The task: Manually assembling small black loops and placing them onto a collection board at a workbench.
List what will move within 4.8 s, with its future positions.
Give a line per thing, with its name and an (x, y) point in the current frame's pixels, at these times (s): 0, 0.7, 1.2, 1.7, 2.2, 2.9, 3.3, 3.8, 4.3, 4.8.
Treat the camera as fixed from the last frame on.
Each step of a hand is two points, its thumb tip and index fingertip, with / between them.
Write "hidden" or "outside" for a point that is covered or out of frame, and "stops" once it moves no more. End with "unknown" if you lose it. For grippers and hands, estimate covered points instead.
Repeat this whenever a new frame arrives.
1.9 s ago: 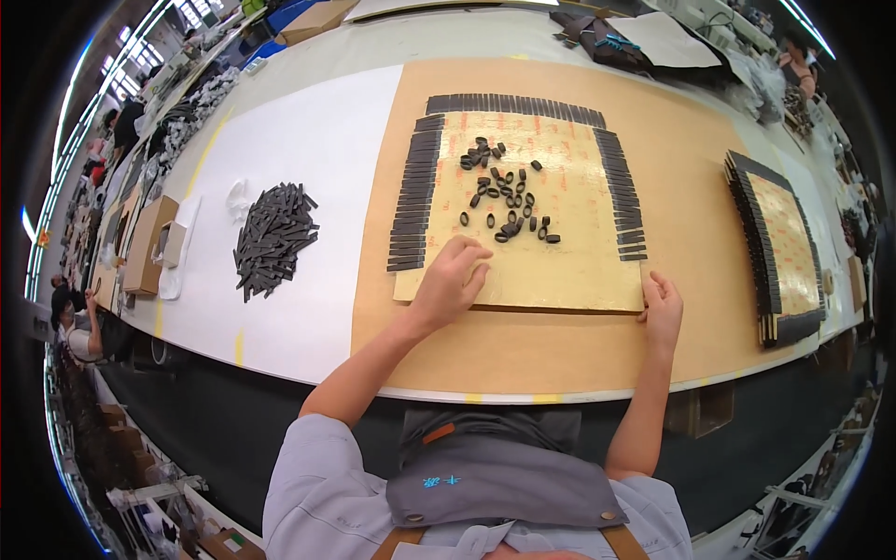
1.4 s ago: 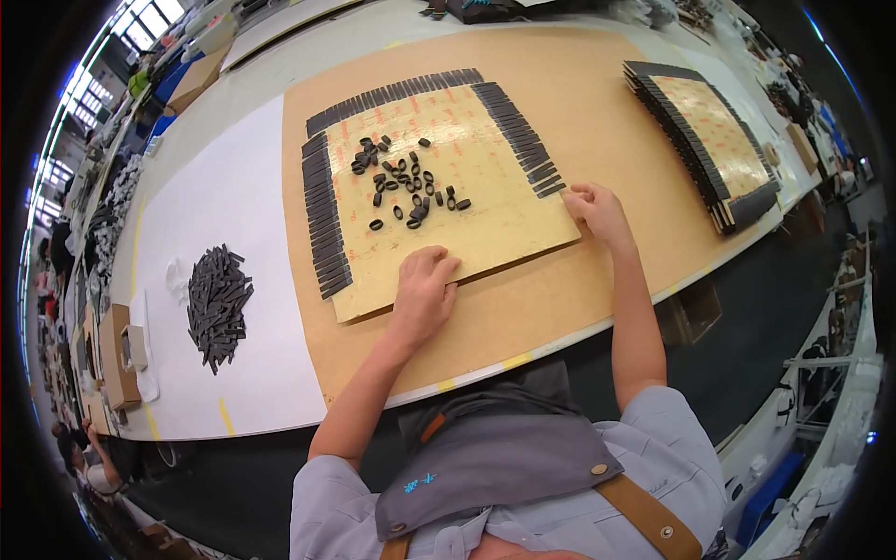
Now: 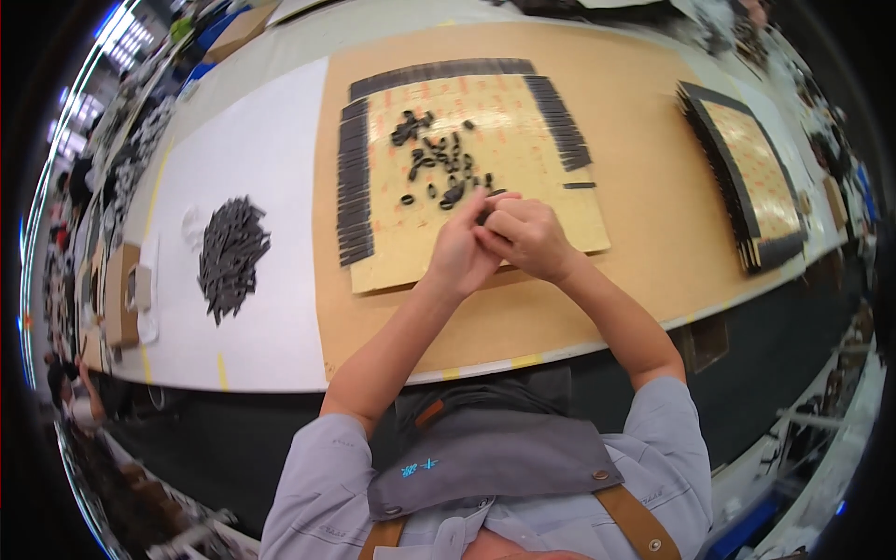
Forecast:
bundle of black strips: (486, 213) (492, 229) (475, 232) (468, 223) (461, 223) (455, 222) (454, 223) (448, 229) (466, 220) (479, 231)
short black strip: (578, 185) (595, 192) (588, 189) (472, 228) hidden hidden hidden hidden hidden hidden
left hand: (479, 191)/(516, 197) (487, 200)/(511, 209) (467, 199)/(498, 205) (461, 198)/(482, 206) (448, 190)/(468, 188) (435, 190)/(463, 215) (435, 194)/(464, 204) (428, 191)/(452, 213) (455, 189)/(475, 219) (470, 197)/(502, 225)
right hand: (487, 232)/(504, 234) (606, 196)/(608, 189) (597, 203)/(604, 204) (492, 232)/(501, 236) (488, 225)/(486, 235) (474, 242)/(472, 246) (475, 239)/(471, 244) (480, 241)/(480, 248) (592, 155)/(594, 165) (577, 169)/(579, 168)

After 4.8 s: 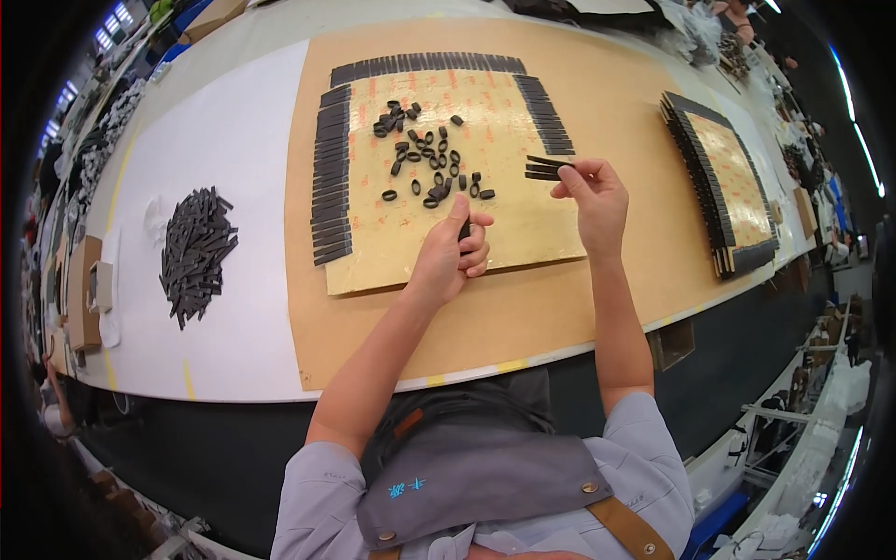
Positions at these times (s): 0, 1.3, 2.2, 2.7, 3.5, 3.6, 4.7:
bundle of black strips: (463, 230) (462, 219) (460, 223) (465, 228) (434, 313) stops
left hand: (455, 194)/(487, 224) (478, 210)/(490, 216) (475, 210)/(492, 222) (475, 208)/(486, 214) (440, 304)/(454, 305) stops
right hand: (565, 169)/(567, 168) (576, 149)/(574, 152) (569, 172)/(570, 174) (543, 207)/(554, 193) (573, 196)/(571, 176) (574, 194)/(572, 174) (456, 312)/(460, 307)

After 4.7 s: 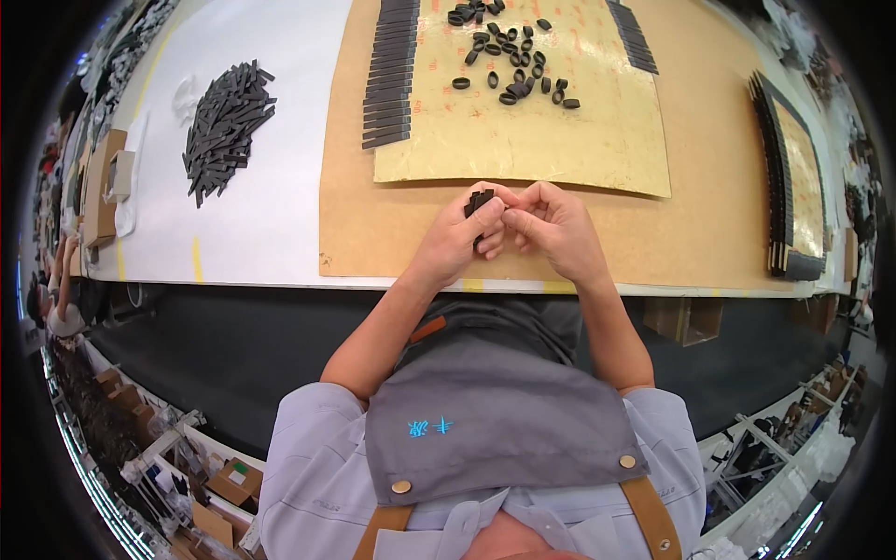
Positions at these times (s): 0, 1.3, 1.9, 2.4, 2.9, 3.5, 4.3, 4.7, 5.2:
bundle of black strips: (479, 209) (404, 201) (416, 222) (412, 204) (438, 212) (473, 234) (477, 238) stops
black loop strip: (504, 209) (654, 185) (671, 198) hidden hidden (515, 237) (511, 252) (511, 254) (523, 253)
left hand: (499, 199)/(513, 203) (422, 194)/(437, 192) (435, 217)/(447, 212) (441, 199)/(452, 194) (459, 210)/(470, 210) (504, 236)/(510, 236) (504, 249)/(499, 258) stops
right hand: (509, 214)/(513, 210) (667, 189)/(662, 191) (682, 205)/(682, 207) (577, 554)/(636, 544) (635, 333)/(636, 321) (523, 234)/(523, 230) (522, 248)/(521, 246) (520, 255)/(517, 249) (541, 251)/(529, 246)

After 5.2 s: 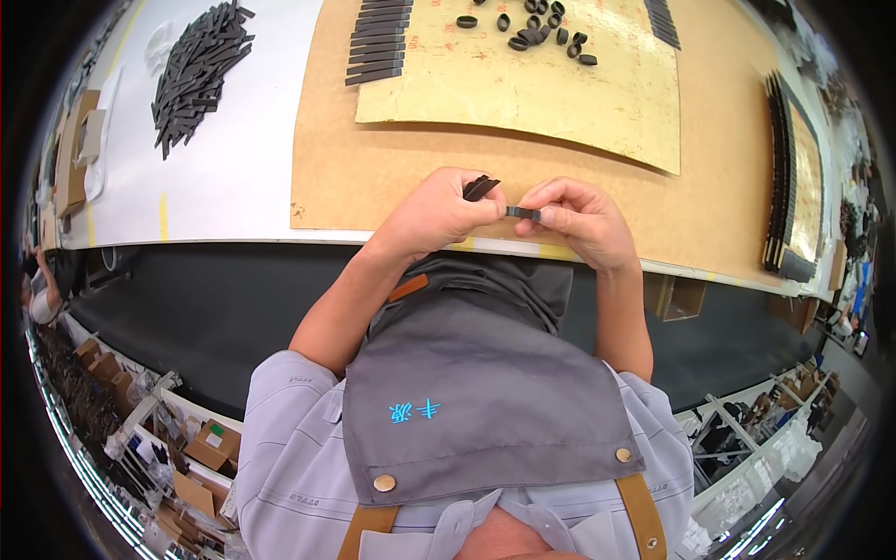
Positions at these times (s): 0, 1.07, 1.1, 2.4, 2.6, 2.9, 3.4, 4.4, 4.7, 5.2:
bundle of black strips: (479, 189) (486, 192) (486, 192) (486, 192) (485, 193) (486, 198) (477, 194) (458, 203) (461, 202) (458, 211)
left hand: (504, 208)/(496, 213) (501, 215)/(491, 221) (501, 215)/(490, 221) (502, 213)/(493, 219) (502, 212)/(495, 218) (501, 216)/(496, 220) (506, 214)/(501, 214) (492, 221)/(498, 203) stops
right hand: (543, 212)/(530, 205) (528, 213)/(525, 212) (527, 213)/(525, 212) (518, 212)/(526, 207) (518, 212)/(526, 207) (516, 212)/(521, 211) (522, 209)/(522, 232) (512, 219)/(507, 234) (509, 215)/(513, 235) (493, 227)/(493, 219)

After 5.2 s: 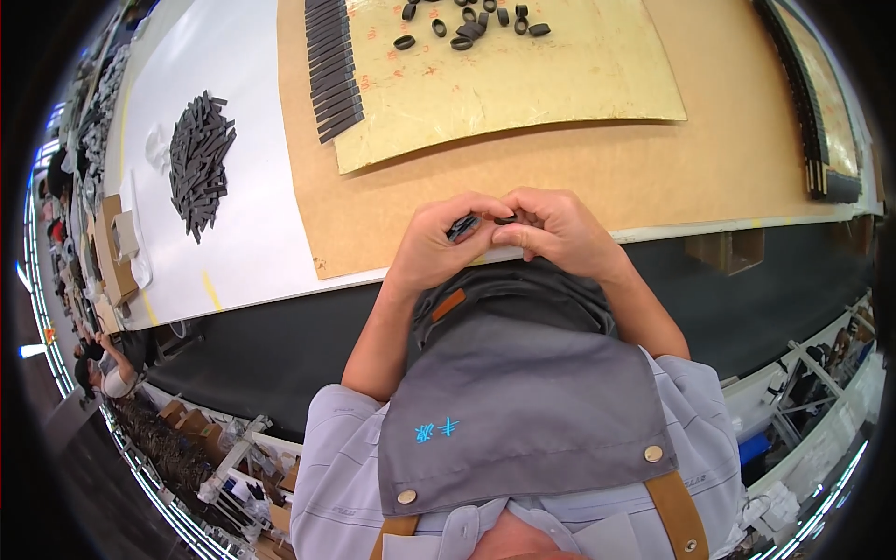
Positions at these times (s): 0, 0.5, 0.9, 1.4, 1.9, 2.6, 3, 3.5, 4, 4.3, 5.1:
bundle of black strips: (461, 227) (444, 210) (442, 194) (439, 178) (444, 176) (457, 180) (459, 181) (464, 190) (470, 184) stops
black loop strip: (505, 220) (499, 204) (503, 137) (505, 56) stops
black loop strip: hidden hidden hidden hidden (479, 149) (496, 174) (499, 185) (503, 199) (519, 196) (514, 200) (509, 199)
left hand: (496, 229)/(503, 215) (491, 216)/(491, 197) (473, 190)/(486, 179) (454, 157)/(479, 139) (456, 159)/(472, 154) (479, 168)/(486, 182) (488, 181)/(487, 192) (494, 200)/(492, 205) stops
right hand: (497, 233)/(498, 225) (517, 203)/(511, 202) (505, 174)/(519, 192) (462, 183)/(464, 173) (484, 164)/(481, 164) (504, 173)/(500, 171) (507, 185)/(506, 184) (511, 200)/(508, 195) (534, 193)/(519, 187) (520, 198)/(519, 198) (516, 195)/(523, 191)

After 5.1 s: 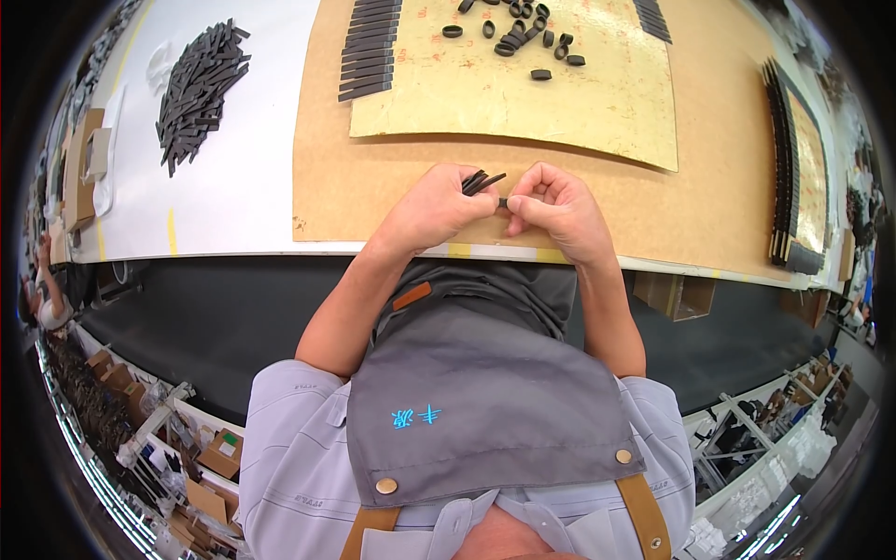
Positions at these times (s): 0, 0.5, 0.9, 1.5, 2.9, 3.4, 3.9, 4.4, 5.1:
bundle of black strips: (477, 182) (478, 181) (479, 184) (474, 188) (488, 167) (431, 156) (442, 160) (459, 170) (474, 167)
black loop strip: (503, 203) (503, 201) (501, 203) (501, 208) hidden (546, 51) stops
black loop strip: hidden hidden hidden hidden hidden hidden (483, 157) (493, 175) (520, 169)
left hand: (495, 200)/(489, 207) (495, 200)/(489, 207) (496, 201)/(490, 208) (494, 208)/(492, 209) (513, 181)/(518, 182) (442, 129)/(475, 124) (461, 144)/(487, 154) (484, 160)/(487, 172) (503, 169)/(500, 169)
right hand: (514, 200)/(521, 198) (511, 199)/(520, 197) (509, 200)/(518, 198) (509, 207)/(509, 232) (531, 186)/(540, 209) (483, 151)/(487, 146) (505, 160)/(502, 163) (507, 170)/(503, 171) (525, 169)/(526, 169)

